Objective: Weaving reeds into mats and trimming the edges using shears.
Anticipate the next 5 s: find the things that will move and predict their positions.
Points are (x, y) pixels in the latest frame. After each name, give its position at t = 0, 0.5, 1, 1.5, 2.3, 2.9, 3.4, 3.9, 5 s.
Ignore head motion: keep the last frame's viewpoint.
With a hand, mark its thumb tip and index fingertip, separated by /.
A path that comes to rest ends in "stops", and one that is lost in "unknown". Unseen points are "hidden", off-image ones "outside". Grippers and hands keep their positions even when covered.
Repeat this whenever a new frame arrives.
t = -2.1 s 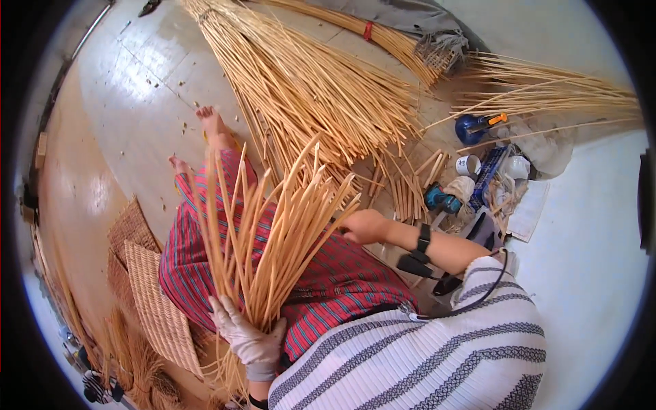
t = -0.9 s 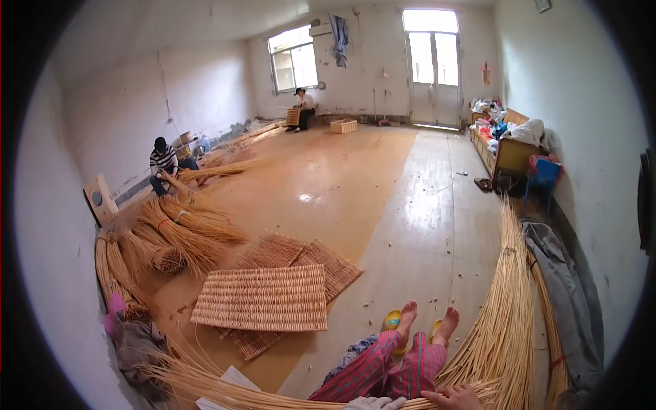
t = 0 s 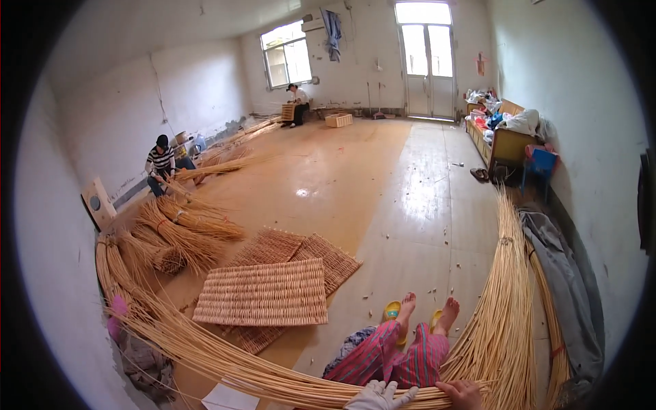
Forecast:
small bundle of pale reeds: (279, 382) (282, 382) (314, 392) (318, 395) (312, 396) (301, 393) (331, 376) (327, 374) (389, 321)
left hand: (394, 400)/(417, 387) (384, 400)/(400, 386) outside/(391, 395) outside/(389, 399) outside/(387, 402) outside/(380, 396) (374, 401)/(397, 381) (364, 391)/(382, 376) (397, 325)/(405, 310)
right hand: (444, 404)/(441, 382) (446, 403)/(441, 383) outside/(432, 404) outside/(429, 404) outside/(427, 409) outside/(419, 400) (437, 403)/(436, 387) (445, 402)/(446, 389) (407, 391)/(420, 374)

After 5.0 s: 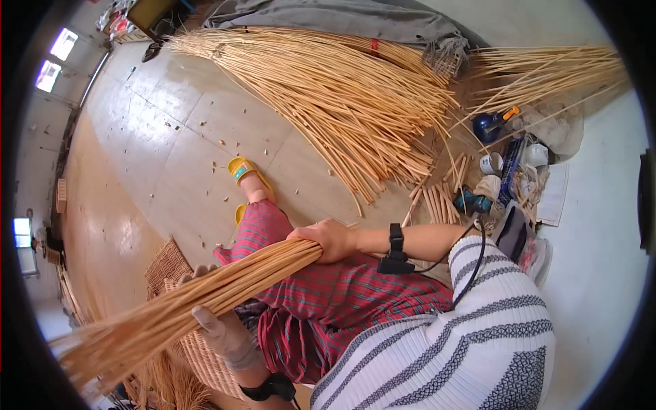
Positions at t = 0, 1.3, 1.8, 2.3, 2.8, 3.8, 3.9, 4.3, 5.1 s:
small bundle of pale reeds: (195, 302) (276, 111) (244, 92) stops
light woven reed mat: (205, 354) (205, 354) (205, 354) (205, 354) (205, 354) (202, 342) (201, 344) (194, 380) outside
left hand: (191, 317)/(184, 280) (189, 280)/(190, 265) (254, 320)/(238, 310) (238, 315)/(235, 316) (244, 346)/(246, 343) (225, 332)/(233, 324) (223, 334)/(230, 326) (209, 388)/(206, 376) outside/(250, 396)
right hand: (306, 264)/(288, 246) (293, 183)/(321, 161) (331, 176)/(334, 181) (309, 174)/(305, 172) (257, 246)/(247, 228) (243, 246)/(239, 236) (243, 247)/(238, 237) (222, 287)/(208, 274) (245, 407)/outside

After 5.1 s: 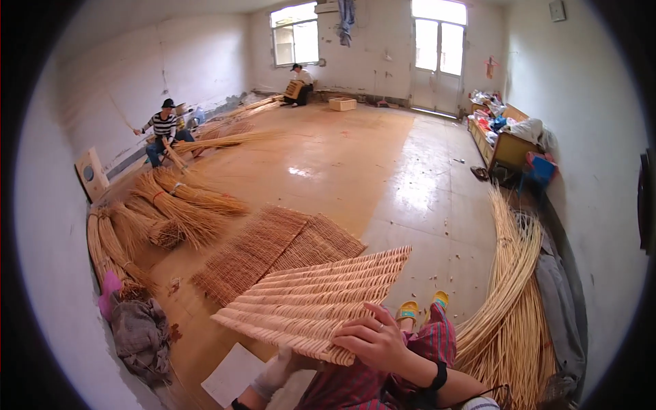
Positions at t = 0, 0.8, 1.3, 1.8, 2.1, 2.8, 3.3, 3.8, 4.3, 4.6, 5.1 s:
light woven reed mat: (313, 302) (314, 268) (396, 267) (364, 330) (357, 325) (362, 331) (363, 332) (362, 326) (362, 327) (354, 333) (354, 344)
left hand: (291, 347)/(314, 341) (271, 259)/(267, 250) (313, 235)/(277, 171) (381, 269)/(377, 266) (375, 274)/(363, 276) (383, 274)/(366, 283) (407, 270)/(397, 266) (459, 277)/(441, 287) (457, 277)/(440, 282) (448, 274)/(434, 279) (442, 270)/(419, 276)
right hand: (349, 345)/(338, 341) (429, 287)/(432, 281) (583, 252)/(589, 225) (484, 288)/(498, 274) (470, 278)/(480, 259) (449, 287)/(458, 292) (462, 268)/(465, 275) (456, 274)/(459, 285) (456, 269)/(456, 270) (485, 288)/(497, 268) (455, 380)/(477, 354)

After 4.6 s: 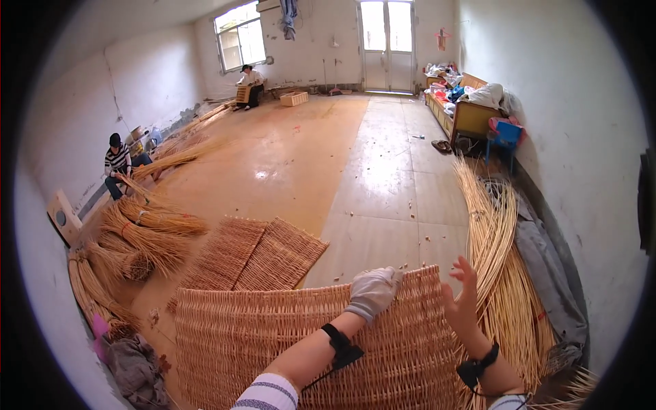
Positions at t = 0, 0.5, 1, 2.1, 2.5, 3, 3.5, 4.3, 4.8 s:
light woven reed mat: (313, 346) (313, 360) (303, 358) (356, 355) (342, 352) (329, 367) (352, 359) (357, 354) (360, 354)
single long pale reed: hidden hidden hidden hidden (479, 303) (476, 299) (526, 249) (489, 252) (467, 264)
left hand: (402, 274)/(389, 280) (396, 271)/(373, 278) (384, 277)/(365, 282) (366, 270)/(355, 273) (364, 278)/(354, 280) (372, 275)/(359, 278) (381, 274)/(361, 276) (372, 270)/(357, 272) (364, 273)/(352, 273)
right hand: (447, 288)/(458, 263) (426, 389)/(452, 355) (415, 392)/(441, 362) (430, 351)/(436, 350) (447, 347)/(447, 346) (470, 362)/(457, 353) (491, 298)/(482, 289) (455, 267)/(452, 269) (428, 275)/(428, 278)

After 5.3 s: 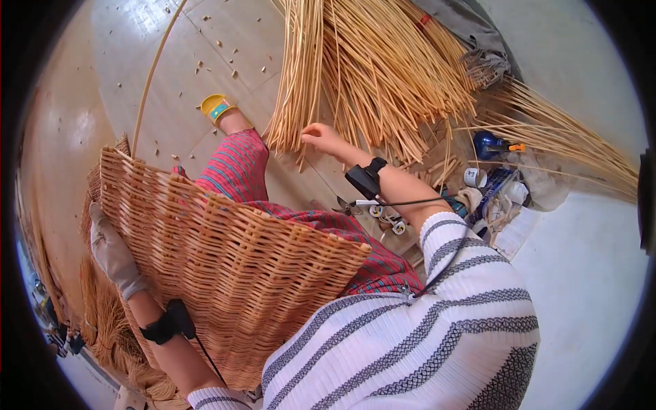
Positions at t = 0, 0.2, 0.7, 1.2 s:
light woven reed mat: (220, 266) (223, 269) (204, 271) (208, 280)
single long pale reed: (156, 61) (151, 73) (180, 56) (186, 42)
single long pale reed: hidden hidden (309, 38) (301, 63)
left hand: (95, 210)/(105, 203) (95, 210)/(105, 201) (107, 190)/(94, 169) (132, 146)/(132, 127)
right hand: (293, 137)/(292, 135) (299, 128)/(307, 117) (293, 116)/(289, 108) (212, 251)/(217, 240)

